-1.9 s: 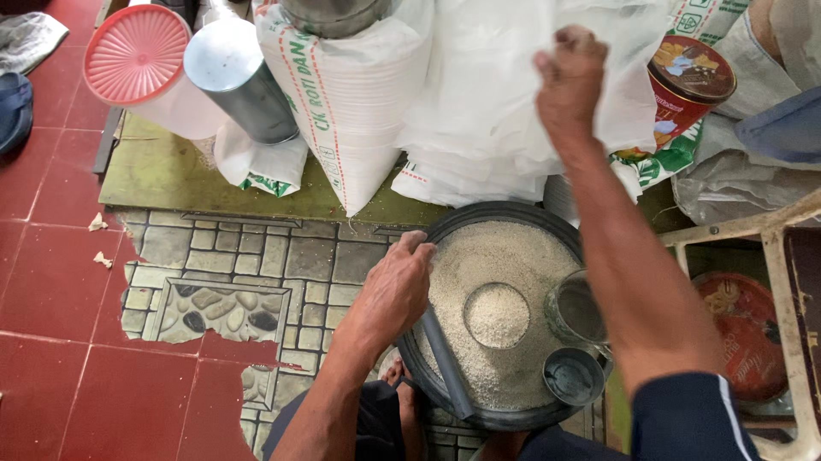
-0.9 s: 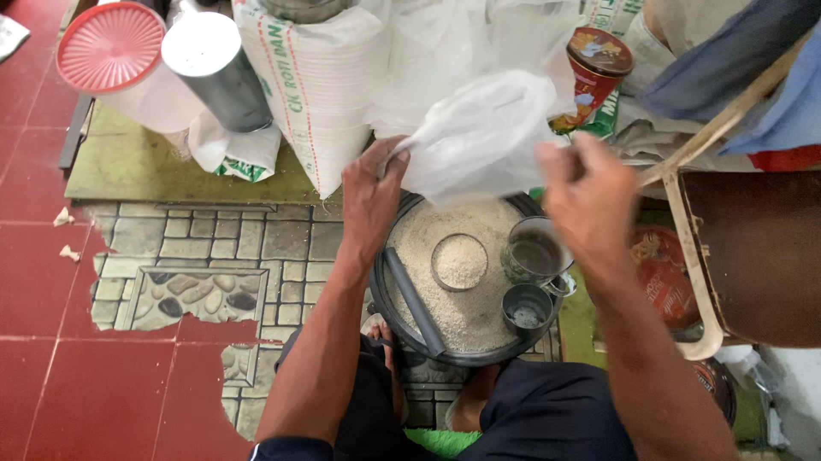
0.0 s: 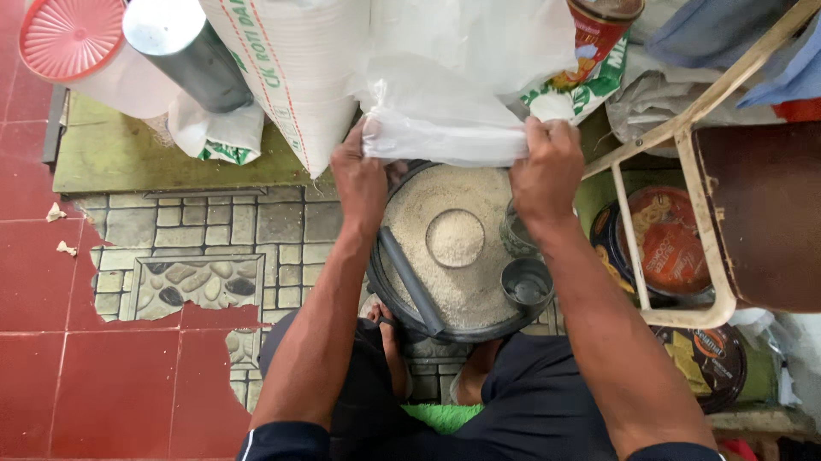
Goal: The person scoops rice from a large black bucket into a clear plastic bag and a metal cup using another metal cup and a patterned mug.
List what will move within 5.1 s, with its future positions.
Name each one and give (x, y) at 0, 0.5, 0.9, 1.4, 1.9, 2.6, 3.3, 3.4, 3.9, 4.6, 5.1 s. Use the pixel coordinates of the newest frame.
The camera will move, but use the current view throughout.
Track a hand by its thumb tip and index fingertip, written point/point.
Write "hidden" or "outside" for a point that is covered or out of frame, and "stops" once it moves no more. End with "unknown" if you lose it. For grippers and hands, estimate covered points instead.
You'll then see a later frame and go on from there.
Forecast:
clear plastic bag: (446, 118) (449, 133) (453, 147) (480, 165) (490, 182) (477, 156) (456, 194) (451, 193) (453, 185) (435, 183) (454, 181)
large metal cup: (454, 238) (454, 238) (454, 238) (454, 238) (449, 257) (466, 252) (482, 281) (478, 278) (489, 247) (482, 226) (499, 221)
left hand: (372, 131)/(383, 124) (398, 177)/(394, 160) (410, 195)/(412, 187) (431, 209)/(438, 213) (426, 227)/(434, 235) (427, 200)/(431, 211) (441, 229)/(451, 248) (423, 232)/(442, 245) (423, 210)/(446, 227) (406, 202)/(435, 218) (456, 213)/(469, 226)
right hand: (522, 137)/(526, 122) (506, 162)/(517, 145) (491, 193)/(489, 186) (483, 244)/(475, 250) (444, 281)/(487, 245) (450, 256)/(504, 212) (475, 286)/(501, 226) (480, 282)/(504, 227) (485, 244)/(508, 192) (476, 225)/(496, 168) (493, 208)/(512, 164)

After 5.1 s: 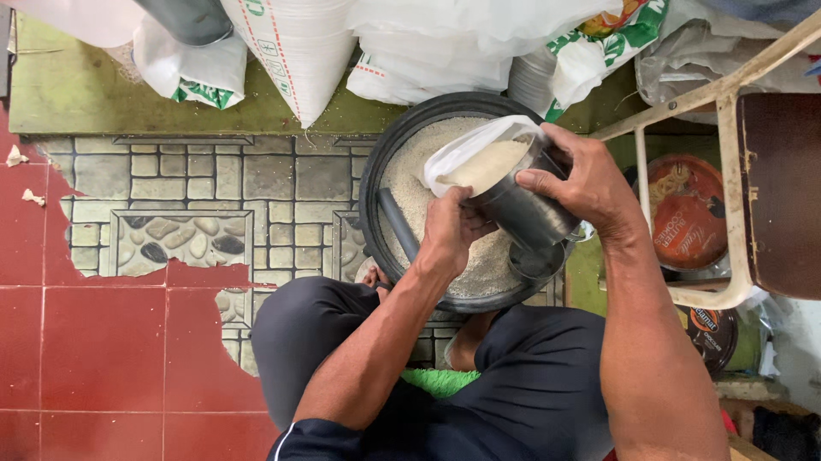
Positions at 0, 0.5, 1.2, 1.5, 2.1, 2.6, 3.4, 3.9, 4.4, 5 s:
clear plastic bag: (468, 145) (467, 143) (460, 136) (454, 113) (460, 121) (459, 128) (466, 132) (466, 132) (460, 122) (463, 125)
large metal cup: (520, 196) (516, 193) (516, 180) (517, 163) (519, 168) (528, 160) (549, 129) (532, 124) (550, 115) (553, 101)
left hand: (468, 181)/(480, 195) (479, 187)/(489, 192) (473, 178)/(482, 179) (458, 159)/(466, 145) (465, 165)/(475, 171) (478, 168)/(491, 170) (485, 187)/(498, 191) (444, 139)/(427, 164) (428, 83)/(430, 94) (444, 92)/(455, 100)
right hand: (513, 180)/(537, 128) (511, 171)/(536, 127) (510, 158)/(533, 119) (503, 138)/(531, 95) (503, 142)/(528, 109) (520, 134)/(546, 141) (534, 116)/(576, 120) (509, 121)/(564, 117) (515, 115)/(576, 113) (509, 105)/(587, 74)

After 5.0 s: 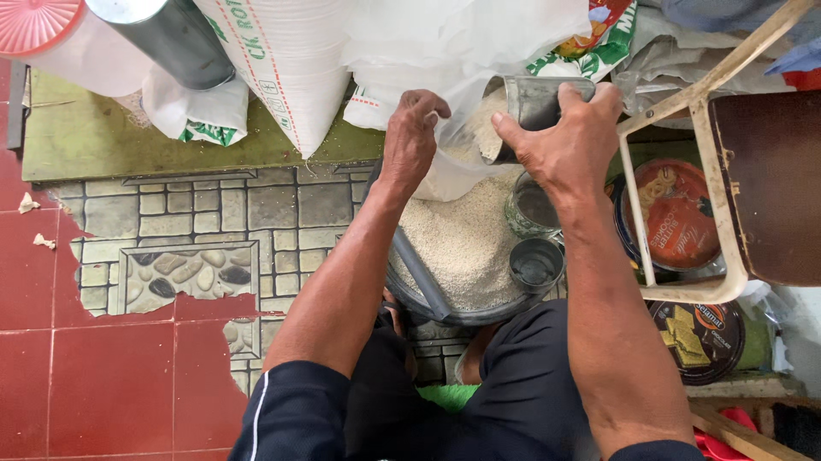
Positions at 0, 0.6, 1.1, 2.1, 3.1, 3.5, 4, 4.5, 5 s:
large metal cup: (536, 113) (544, 101) (542, 92) (535, 86) (535, 77) (540, 73) (536, 73) (532, 73) (527, 73)
left hand: (435, 112)/(446, 119) (415, 152)/(438, 98) (408, 154)/(434, 99) stops
right hand: (496, 119)/(564, 87) (498, 112)/(571, 76) (496, 107)/(568, 69) (484, 108)/(558, 63) (485, 104)/(559, 58) (488, 105)/(565, 57) (485, 104)/(557, 54) (477, 103)/(551, 52) (475, 107)/(548, 49)

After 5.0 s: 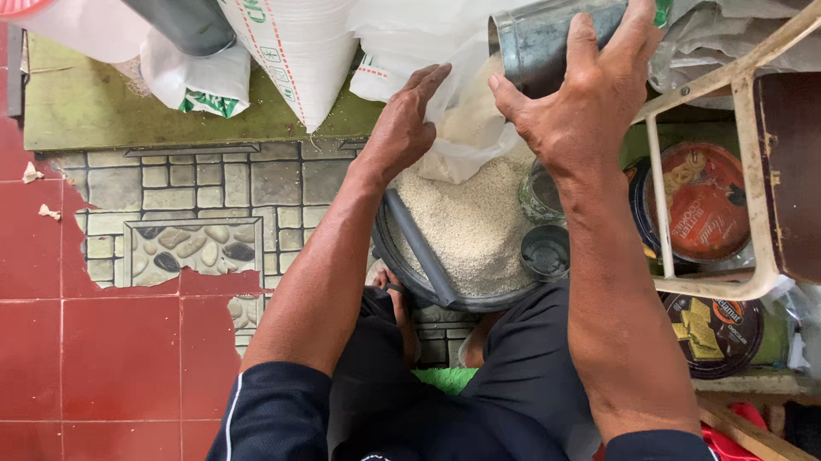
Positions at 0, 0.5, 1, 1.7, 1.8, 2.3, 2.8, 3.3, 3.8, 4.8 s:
large metal cup: (554, 42) (556, 40) (558, 36) (550, 35) (550, 35) (563, 35) (550, 34) (548, 35) (542, 34) (528, 38)
right hand: (492, 81)/(580, 15) (493, 70)/(585, 8) (494, 77)/(587, 7) (488, 75)/(579, 3) (491, 72)/(582, 1) (502, 68)/outside (490, 69)/outside (488, 71)/outside (488, 74)/outside (479, 80)/outside

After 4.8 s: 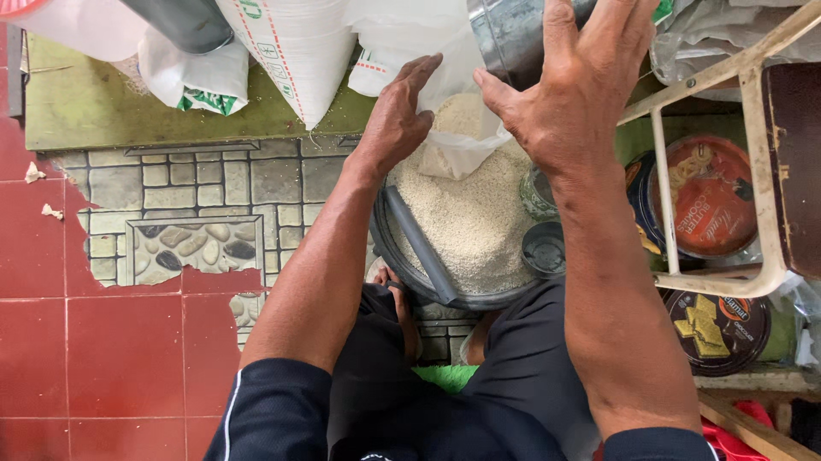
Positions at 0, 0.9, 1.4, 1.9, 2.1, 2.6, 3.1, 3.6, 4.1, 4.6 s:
clear plastic bag: (459, 115) (457, 115) (460, 114) (442, 101) stops
large metal cup: (526, 29) (529, 33) (546, 36) (574, 45) (580, 65) (512, 150) (436, 186) (445, 190) stops
green and white patterned mug: (539, 192) (539, 192) (539, 192) (539, 192) (539, 192) (539, 192) (539, 192) (558, 179) (560, 157) (556, 152)
left hand: (418, 119)/(439, 54) (419, 119)/(440, 49) (430, 98)/(432, 116) (373, 60)/(393, 57) (375, 55)/(367, 59) (462, 135)/(455, 141) (409, 197)/(404, 208) (427, 191)/(422, 210) (434, 196)/(431, 215) (406, 211)/(398, 218)
right hand: (476, 74)/outside (478, 74)/outside (490, 79)/outside (513, 83)/outside (524, 91)/(610, 36) (528, 151)/(537, 152) (630, 172)/(630, 187) (581, 190)/(582, 191) (592, 162)/(599, 143) (593, 152)/(593, 141)

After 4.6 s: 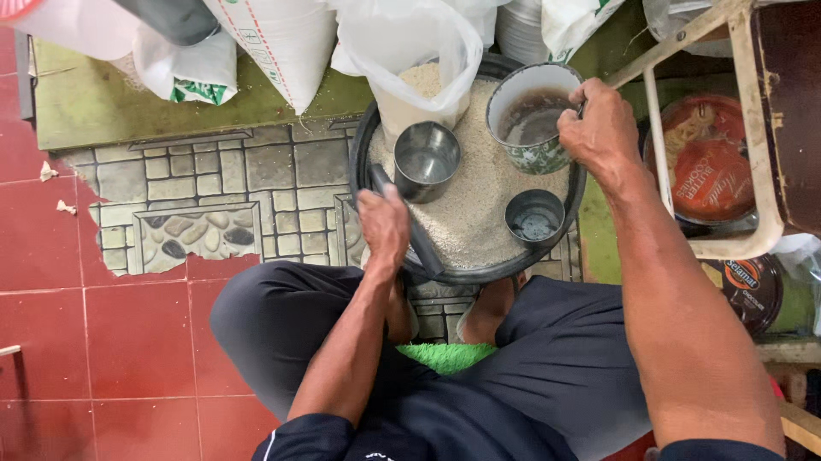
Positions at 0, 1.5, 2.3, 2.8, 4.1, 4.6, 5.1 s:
green and white patterned mug: (535, 118) (540, 123) (525, 107) (504, 139) (523, 114) (566, 133) (580, 143)
small dark metal cup: (534, 218) (534, 218) (534, 218) (534, 218) (493, 229) (486, 179) (491, 177)
left hand: (386, 186)/(381, 195) (404, 173)/(400, 179) (461, 235)/(462, 243) (481, 195)/(480, 196) (464, 238)/(471, 230) (470, 186)/(465, 178) (471, 175)/(478, 191)
right hand: (571, 114)/(572, 103) (556, 104)/(577, 123) (510, 152)/(517, 157) (502, 180)/(513, 180) (540, 114)/(572, 127) (584, 137)/(613, 174) (581, 151)/(611, 175)

